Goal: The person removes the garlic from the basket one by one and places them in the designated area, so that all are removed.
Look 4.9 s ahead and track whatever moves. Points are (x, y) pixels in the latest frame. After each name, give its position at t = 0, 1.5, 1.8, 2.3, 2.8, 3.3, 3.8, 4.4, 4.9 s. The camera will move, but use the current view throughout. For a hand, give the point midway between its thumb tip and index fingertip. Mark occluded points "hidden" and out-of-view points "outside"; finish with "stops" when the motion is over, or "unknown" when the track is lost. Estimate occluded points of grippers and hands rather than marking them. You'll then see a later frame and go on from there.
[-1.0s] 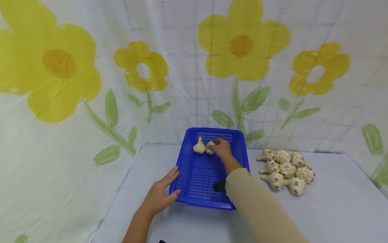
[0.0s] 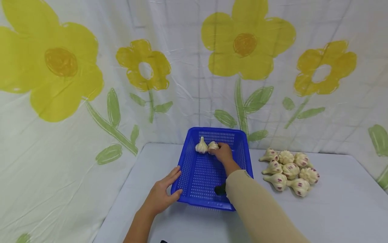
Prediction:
white garlic bulb: (213, 146) (213, 140) (210, 138) (211, 130) (237, 126) (281, 145) (314, 169) (324, 180) (319, 188)
left hand: (179, 181) (178, 179) (177, 176) (176, 172) (177, 169) stops
right hand: (211, 147) (210, 139) (207, 136) (207, 129) (235, 125) (280, 144) (312, 165) (326, 179) (321, 185)

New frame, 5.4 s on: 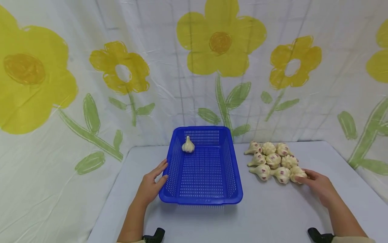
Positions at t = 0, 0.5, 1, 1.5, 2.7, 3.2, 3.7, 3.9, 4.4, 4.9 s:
right hand: (297, 172) (298, 172) (298, 172) (297, 172) (289, 146) (245, 120) (212, 117) (204, 119) (193, 133) (189, 145)

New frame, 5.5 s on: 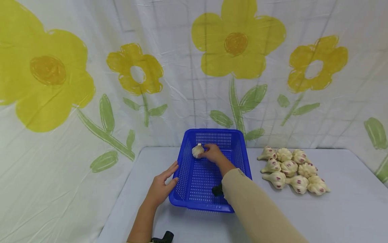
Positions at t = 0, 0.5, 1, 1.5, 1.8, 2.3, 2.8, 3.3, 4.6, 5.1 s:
white garlic bulb: (198, 151) (197, 154) (197, 155) (197, 156) (197, 154) (196, 144) (205, 131) (233, 127) (286, 193) (290, 200)
right hand: (198, 152) (195, 154) (194, 156) (195, 156) (195, 153) (195, 143) (203, 130) (231, 127) (287, 193) (291, 199)

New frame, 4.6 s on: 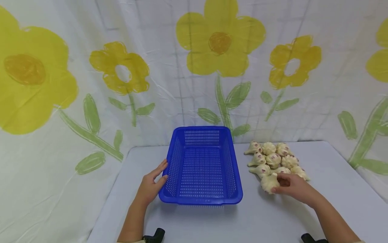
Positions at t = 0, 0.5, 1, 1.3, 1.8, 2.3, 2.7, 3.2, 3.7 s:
right hand: (271, 183) (275, 189) (275, 187) (274, 187) (276, 192) (277, 192) (277, 192) (274, 189) (278, 191)

